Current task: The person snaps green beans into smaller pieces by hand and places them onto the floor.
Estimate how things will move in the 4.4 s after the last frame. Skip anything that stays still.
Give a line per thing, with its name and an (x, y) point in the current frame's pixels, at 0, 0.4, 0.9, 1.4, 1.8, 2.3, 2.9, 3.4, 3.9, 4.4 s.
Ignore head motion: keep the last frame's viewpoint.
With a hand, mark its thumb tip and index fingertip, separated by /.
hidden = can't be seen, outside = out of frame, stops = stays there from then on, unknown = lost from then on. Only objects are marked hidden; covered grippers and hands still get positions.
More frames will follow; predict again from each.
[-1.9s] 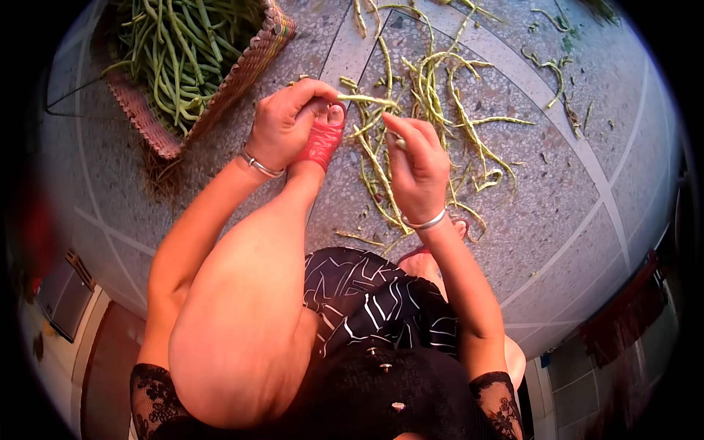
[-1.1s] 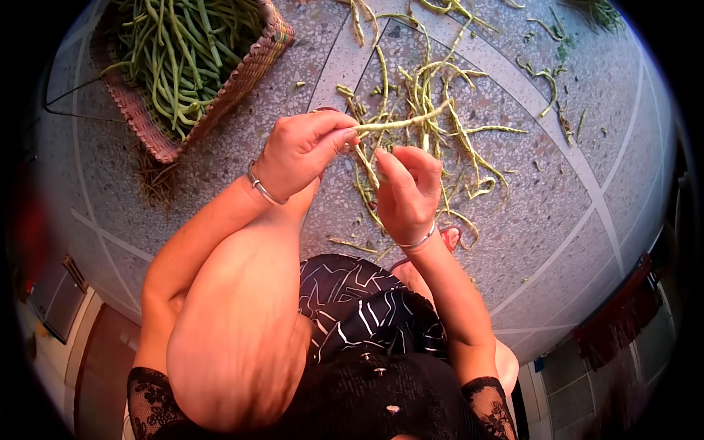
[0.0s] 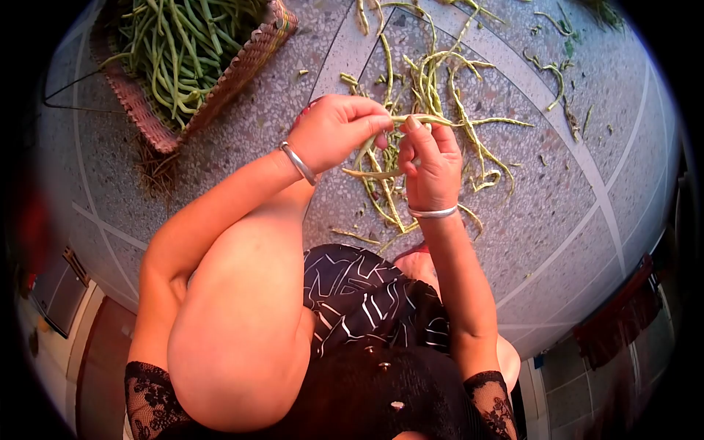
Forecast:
pale green bean: (416, 118) (364, 121) (376, 136) (383, 140) (384, 140) hidden hidden hidden hidden hidden
short pale bean piece: (376, 174) (391, 191) (391, 149) (396, 153) (394, 157) (434, 162) (419, 202) (411, 155) (416, 161) (508, 292)
left hand: (387, 121)/(389, 129) (352, 88)/(364, 91) (361, 126)/(372, 118) (369, 145)/(375, 137) (350, 95)/(363, 100) (358, 103)/(361, 106) (350, 99)/(360, 104) (407, 148)/(416, 159) (423, 138)/(444, 140) (367, 180)/(367, 178)
right hand: (416, 121)/(413, 121) (410, 130)/(400, 134) (383, 156)/(383, 146) (387, 155)/(390, 150) (389, 157)/(398, 158) (435, 164)/(438, 161) (425, 157)/(423, 153) (432, 103)/(417, 91) (408, 170)/(412, 160) (499, 303)/(498, 306)

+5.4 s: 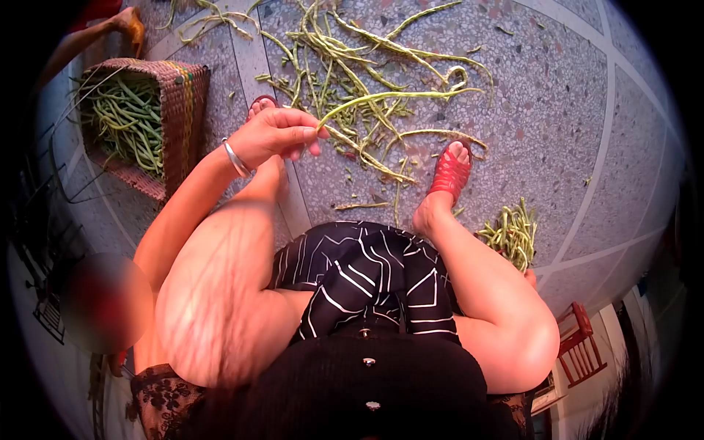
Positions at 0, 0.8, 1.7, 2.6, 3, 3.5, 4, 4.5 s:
long curved pale bean: (385, 96) (360, 88) (288, 88) (265, 108) (242, 59) (257, 62) hidden hidden
bunch of pale long beans: hidden hidden hidden hidden hidden hidden outside (212, 38)
left hand: (312, 130)/(323, 134) (298, 128)/(311, 132) (253, 129)/(264, 133) (263, 116)/(269, 118) (237, 65)/(237, 64) (212, 62)/(215, 59) (216, 96)/(213, 91) (223, 76)/(214, 47)
right hand: (452, 153)/(463, 151) (465, 102)/(440, 68) (419, 64)/(408, 61) (272, 108)/(269, 102) (246, 54)/(248, 58) outside outside (228, 63)/(234, 67)

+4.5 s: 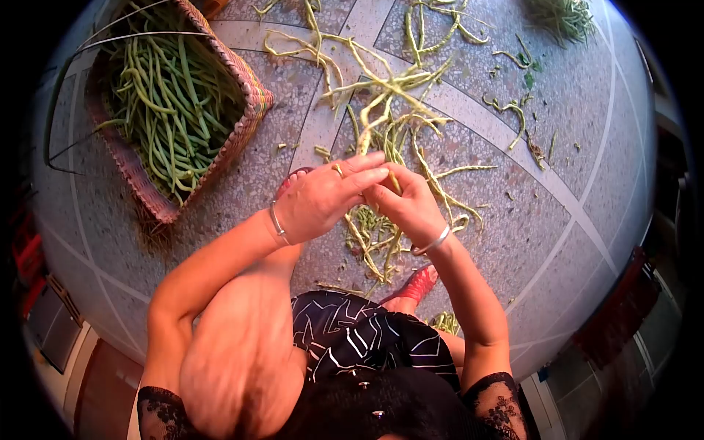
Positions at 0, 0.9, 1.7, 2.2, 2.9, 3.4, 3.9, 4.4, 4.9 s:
bunch of pale long beans: (366, 137) (361, 215) (332, 215) (303, 187) (361, 228) (292, 175) (269, 163) (268, 164) (330, 205)
left hand: (358, 193)/(380, 170) (348, 240)/(355, 232) (353, 273)/(366, 246) (326, 192)/(337, 204) (355, 228)/(382, 213) (301, 172)/(325, 170) (257, 142)/(284, 141) (253, 142)/(279, 135) (327, 207)/(345, 188)
right hand: (369, 184)/(366, 186) (374, 219)/(363, 210) (339, 226)/(331, 222) (406, 102)/(404, 96) (371, 232)/(369, 217) (368, 209)/(361, 199) (363, 209)/(352, 201) (366, 218)/(356, 212) (372, 218)/(375, 216)

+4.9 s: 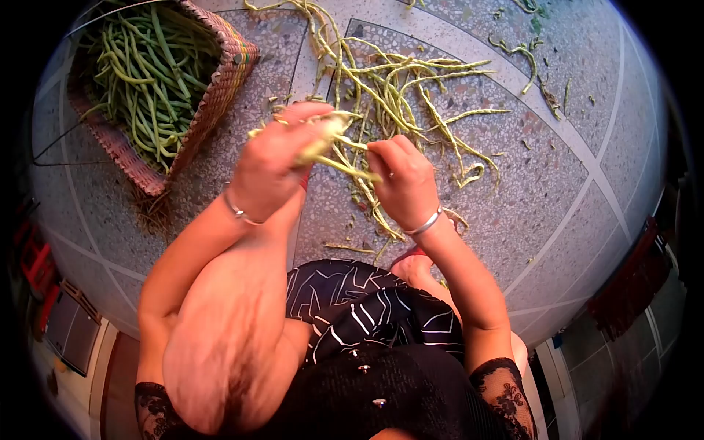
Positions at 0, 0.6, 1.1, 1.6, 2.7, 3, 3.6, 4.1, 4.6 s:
bunch of pale long beans: (321, 143) (325, 136) (255, 86) (300, 85) (301, 93) (306, 99) (328, 114) (248, 80) (273, 104)
left hand: (316, 145)/(334, 119) (331, 147)/(338, 129) (260, 65)/(278, 59) (319, 81)/(328, 71) (309, 63)/(319, 69) (321, 84)/(325, 83) (342, 123)/(345, 118) (256, 58)/(270, 54) (269, 82)/(285, 74)
right hand: (373, 158)/(376, 155) (352, 143)/(344, 140) (409, 138)/(414, 120) (327, 120)/(329, 105) (346, 146)/(344, 143) (368, 129)/(366, 107) (363, 119)/(357, 128) (421, 135)/(423, 127) (429, 95)/(407, 94)

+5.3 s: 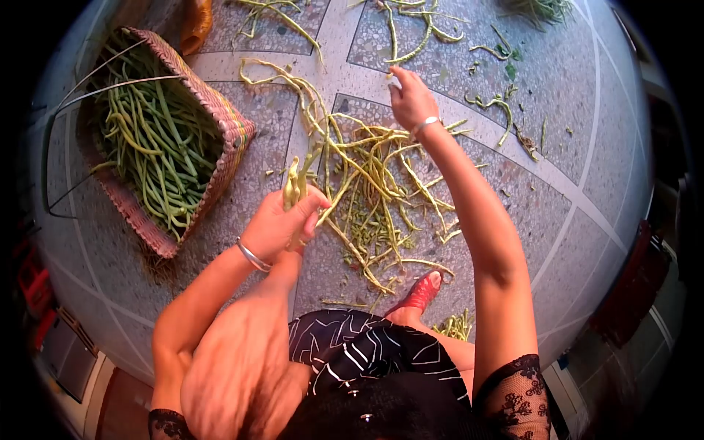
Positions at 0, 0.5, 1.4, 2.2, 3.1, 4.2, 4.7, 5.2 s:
bunch of pale long beans: (295, 192) (289, 174) (305, 188) (243, 182) (275, 192) outside (527, 395) (460, 350)
left hand: (317, 199)/(326, 210) (311, 180)/(320, 185) (324, 214)/(330, 207) (256, 178)/(273, 175) (308, 210)/(323, 203) unknown
right hand: (392, 86)/(393, 70) (387, 90)/(389, 89) (358, 192)/(352, 185) (418, 189)/(418, 189) (322, 233)/(319, 218) outside (516, 412)/(524, 408) (459, 367)/(464, 362)

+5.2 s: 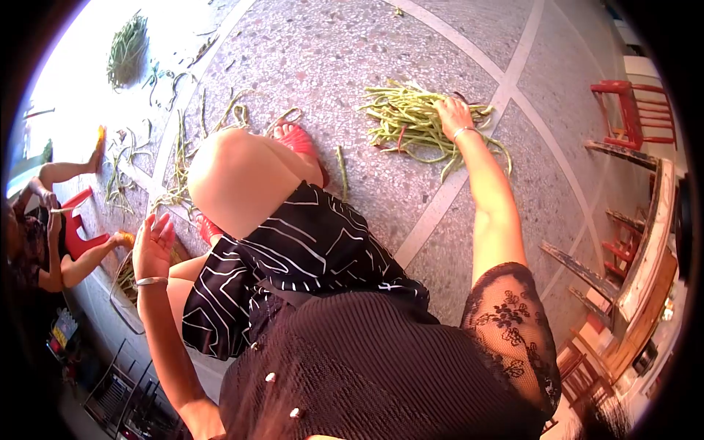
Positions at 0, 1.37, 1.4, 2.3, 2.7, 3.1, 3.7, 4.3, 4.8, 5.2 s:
bunch of pale long beans: (424, 107) (405, 109) (405, 109) hidden hidden hidden hidden hidden hidden hidden
straight green bean: (342, 173) (342, 173) (342, 173) (293, 78) (108, 153) (81, 196) (75, 192) (87, 213) (83, 219) (91, 214)
left hand: (145, 221)/(154, 214) (151, 227)/(162, 219) (151, 227)/(163, 219) (145, 203)/(153, 192) (134, 196)/(148, 191) (103, 214)/(114, 211) (95, 211)/(100, 207) (101, 217)/(109, 212) (101, 218)/(105, 215) (115, 235)/(117, 231)
right hand: (445, 115)/(439, 106) (354, 167)/(359, 167) (352, 168)/(357, 167) (292, 89)/(291, 89) (118, 169)/(123, 163) (93, 188)/(95, 183) (89, 186)/(88, 180) (96, 205)/(105, 198) (106, 218)/(104, 219) (93, 122)/(102, 129)

